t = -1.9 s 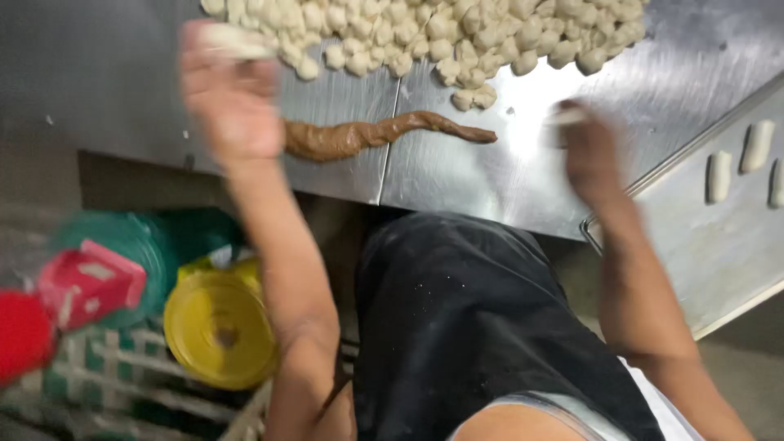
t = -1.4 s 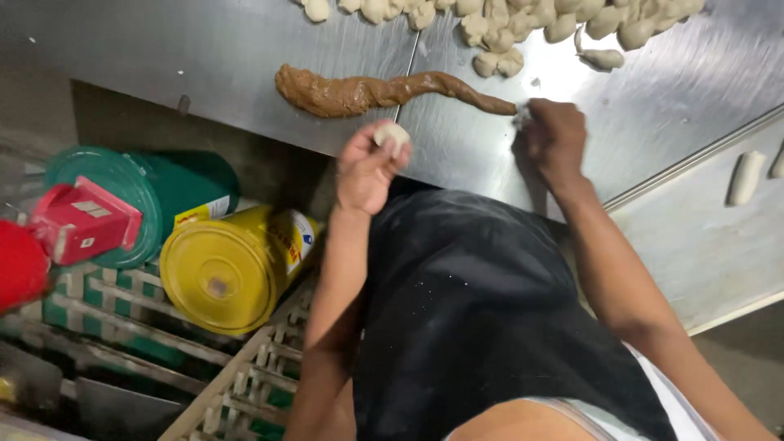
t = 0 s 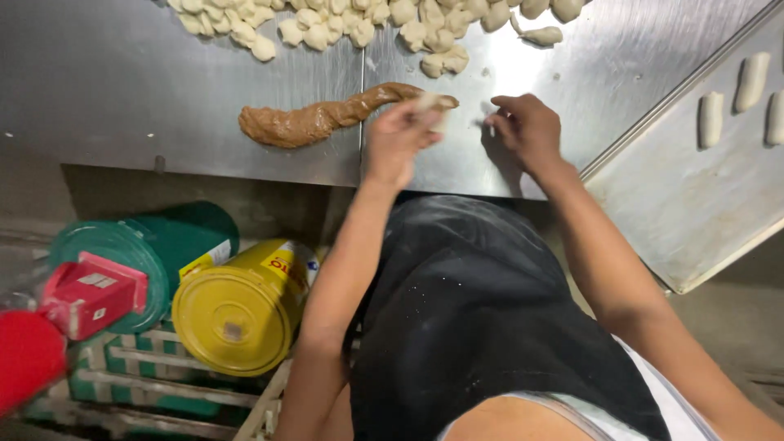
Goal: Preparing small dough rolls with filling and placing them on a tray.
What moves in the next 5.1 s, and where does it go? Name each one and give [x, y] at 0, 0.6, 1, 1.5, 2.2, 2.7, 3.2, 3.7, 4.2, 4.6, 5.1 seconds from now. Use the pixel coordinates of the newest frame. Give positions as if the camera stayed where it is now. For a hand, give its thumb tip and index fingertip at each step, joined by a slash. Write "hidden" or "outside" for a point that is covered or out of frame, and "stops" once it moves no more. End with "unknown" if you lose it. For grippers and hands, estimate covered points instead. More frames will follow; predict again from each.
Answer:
white dough piece: [429, 108] [398, 119] [550, 128] [541, 121] [542, 125] [543, 127] [546, 120] [546, 129] [545, 134] [544, 139] [543, 145]
bit of brown filling: [444, 114] [397, 119] [569, 125] [564, 115] hidden hidden hidden hidden hidden hidden hidden
left hand: [433, 117]/[433, 102] [393, 130]/[388, 107] [558, 131]/[560, 118] [555, 121]/[549, 115] [505, 129]/[505, 120] [540, 115]/[547, 100] [557, 112]/[562, 92] [552, 133]/[554, 127] [543, 131]/[552, 104] [447, 150]/[434, 141] [437, 151]/[426, 144]
right hand: [490, 118]/[492, 102] [496, 104]/[496, 97] [573, 129]/[570, 117] [575, 123]/[578, 114] [554, 79]/[582, 31] [576, 95]/[570, 79] [571, 115]/[579, 94] [558, 131]/[567, 117] [560, 138]/[560, 106] [538, 82]/[602, 34] [564, 150]/[572, 125]

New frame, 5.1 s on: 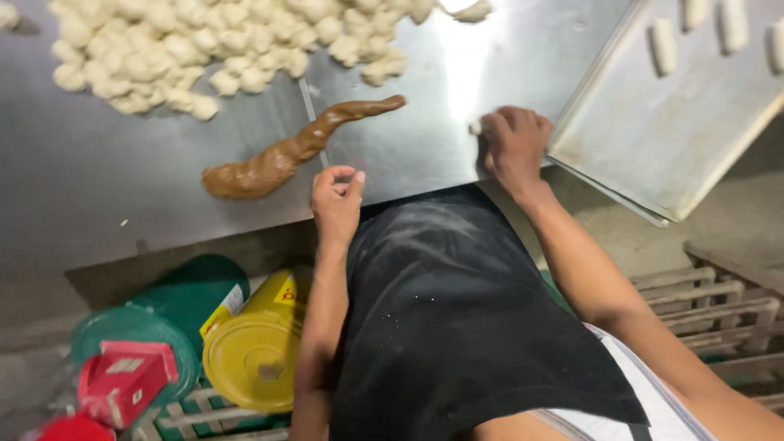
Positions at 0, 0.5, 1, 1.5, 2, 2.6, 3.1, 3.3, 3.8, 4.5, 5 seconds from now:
white dough piece: [479, 127] [657, 100] [671, 93] [686, 86] [700, 79] stops
white dough piece: [470, 11] [470, 11] [470, 11] [484, 47] [497, 80] [418, 166] [348, 180] [339, 201] [321, 176] [420, 124] [423, 118]
bit of brown filling: hidden hidden hidden hidden hidden hidden [365, 141] [369, 134] [377, 117] [391, 144] [404, 135]
left hand: [362, 175]/[350, 171] [446, 129]/[436, 125] [499, 107]/[488, 101] [509, 16]/outside [510, 78]/[511, 57] [395, 196]/[401, 177] [335, 211]/[327, 199] [318, 234]/[301, 227] [289, 199]/[285, 189] [393, 149]/[392, 132] [398, 141]/[398, 142]
right hand: [489, 138]/[489, 112] [680, 97]/[684, 81] [699, 54]/[730, 29] [703, 55]/[734, 25] [551, 91]/[543, 74] [406, 196]/[397, 178] [380, 148]/[372, 136] [355, 154]/[344, 143] [376, 120]/[379, 115] [392, 149]/[398, 144] [415, 147]/[415, 143]

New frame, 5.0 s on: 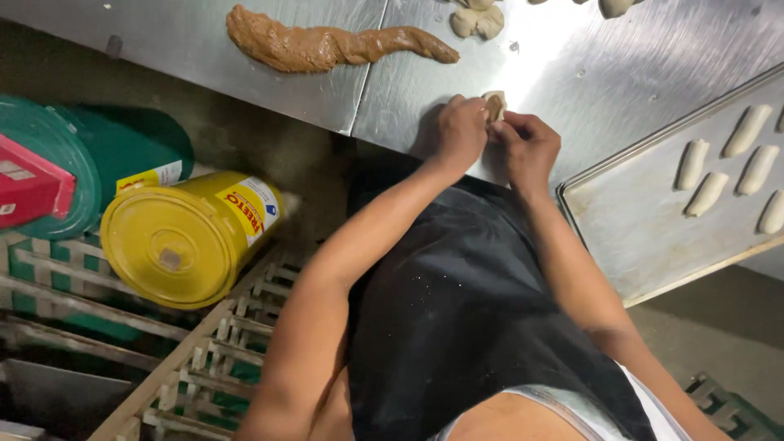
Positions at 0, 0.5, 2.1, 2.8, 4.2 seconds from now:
white dough piece: [494, 107] hidden [502, 109] hidden outside
left hand: [484, 111]/[483, 112] [451, 133]/[448, 116] [490, 124]/[493, 109] [355, 142]/[343, 134] [604, 92]/[605, 87]
right hand: [498, 124]/[499, 120] [486, 68]/[524, 25] [509, 123]/[500, 106] unknown

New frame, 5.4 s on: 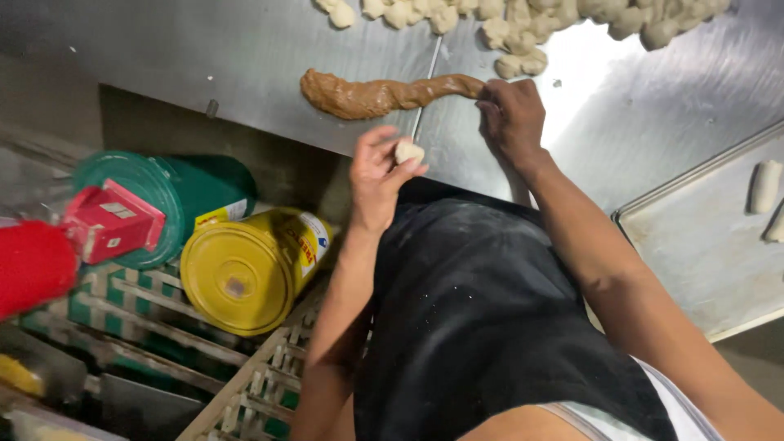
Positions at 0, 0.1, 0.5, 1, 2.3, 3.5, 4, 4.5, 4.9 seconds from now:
white dough piece: [409, 153] [384, 159] [383, 153] [406, 147] [551, 132] [536, 148] [541, 154] [557, 143] hidden
bit of brown filling: hidden hidden [526, 101] hidden hidden [540, 151] hidden hidden hidden
left hand: [415, 161]/[404, 139] [393, 167]/[379, 144] [380, 159]/[376, 146] [403, 144]/[404, 138] [544, 153]/[558, 140] [536, 132]/[545, 129] [540, 149]/[539, 136] [549, 145]/[555, 128] [542, 157]/[543, 143]
right hand: [482, 105]/[487, 91] [482, 98]/[485, 88] [521, 107]/[525, 100] [503, 103]/[505, 98] [565, 143]/[571, 133] [557, 138]/[558, 125] [545, 151]/[556, 135] [569, 155]/[568, 134] [550, 176]/[554, 144]

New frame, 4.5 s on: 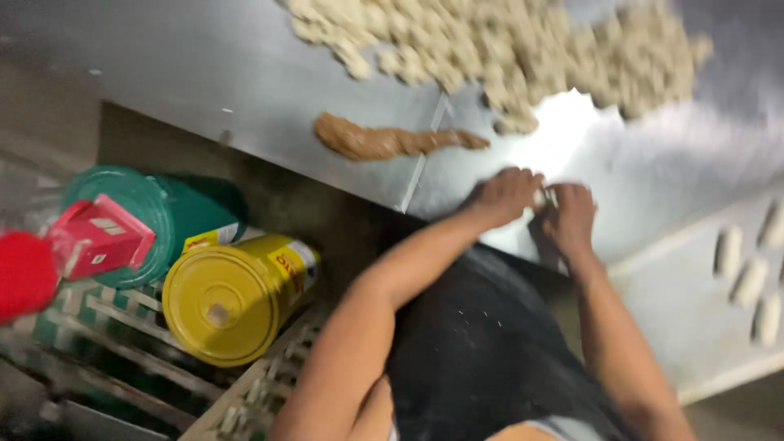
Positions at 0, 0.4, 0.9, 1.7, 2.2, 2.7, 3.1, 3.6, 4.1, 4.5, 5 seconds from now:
white dough piece: [540, 196] hidden hidden [667, 258] [672, 258] [656, 259] stops
white dough piece: hidden hidden hidden hidden hidden hidden [570, 102] [371, 217] [348, 167] [484, 170] [488, 189]
bit of brown filling: hidden hidden hidden hidden hidden hidden hidden hidden [478, 155] [490, 175] [491, 189]
left hand: [533, 198]/[538, 183] [526, 209]/[528, 197] [422, 210]/[412, 202] [503, 203]/[496, 194] [506, 197]/[499, 189] [518, 138]/[527, 130] [584, 119]/[568, 102] [371, 219]/[367, 200] [351, 169]/[350, 156] [483, 181]/[488, 165] [485, 189]/[480, 181]
right hand: [551, 209]/[550, 190] [533, 227]/[538, 199] [582, 144]/[650, 125] [702, 269]/[688, 249] [675, 268]/[694, 261] [679, 264]/[693, 255] [603, 223]/[614, 214] [443, 151]/[446, 131] [469, 168]/[475, 156] [495, 181]/[499, 169] [503, 197]/[504, 190]

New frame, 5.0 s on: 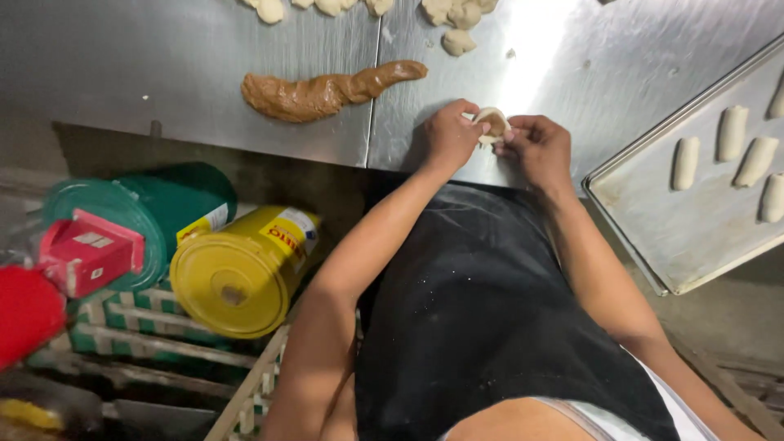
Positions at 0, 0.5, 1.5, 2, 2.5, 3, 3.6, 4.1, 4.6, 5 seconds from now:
white dough piece: [491, 125] [496, 120] [479, 120] [482, 120] [489, 127] hidden hidden [558, 137] [711, 181] [701, 171]
left hand: [488, 125]/[481, 117] [489, 123]/[491, 120] [458, 125]/[460, 113] [476, 113]/[477, 100] [480, 129]/[485, 114] [478, 129]/[485, 112] [359, 169]/[348, 163] [420, 160]/[414, 154] [522, 141]/[514, 136] [504, 73]/[499, 58]
right hand: [509, 131]/[509, 122] [503, 117]/[508, 112] [472, 93]/[489, 56] [489, 116]/[499, 100] [501, 128]/[499, 112] [492, 140]/[489, 116] [457, 46]/outside [562, 141]/[566, 126] [701, 190]/[719, 179] [707, 188]/[734, 175]

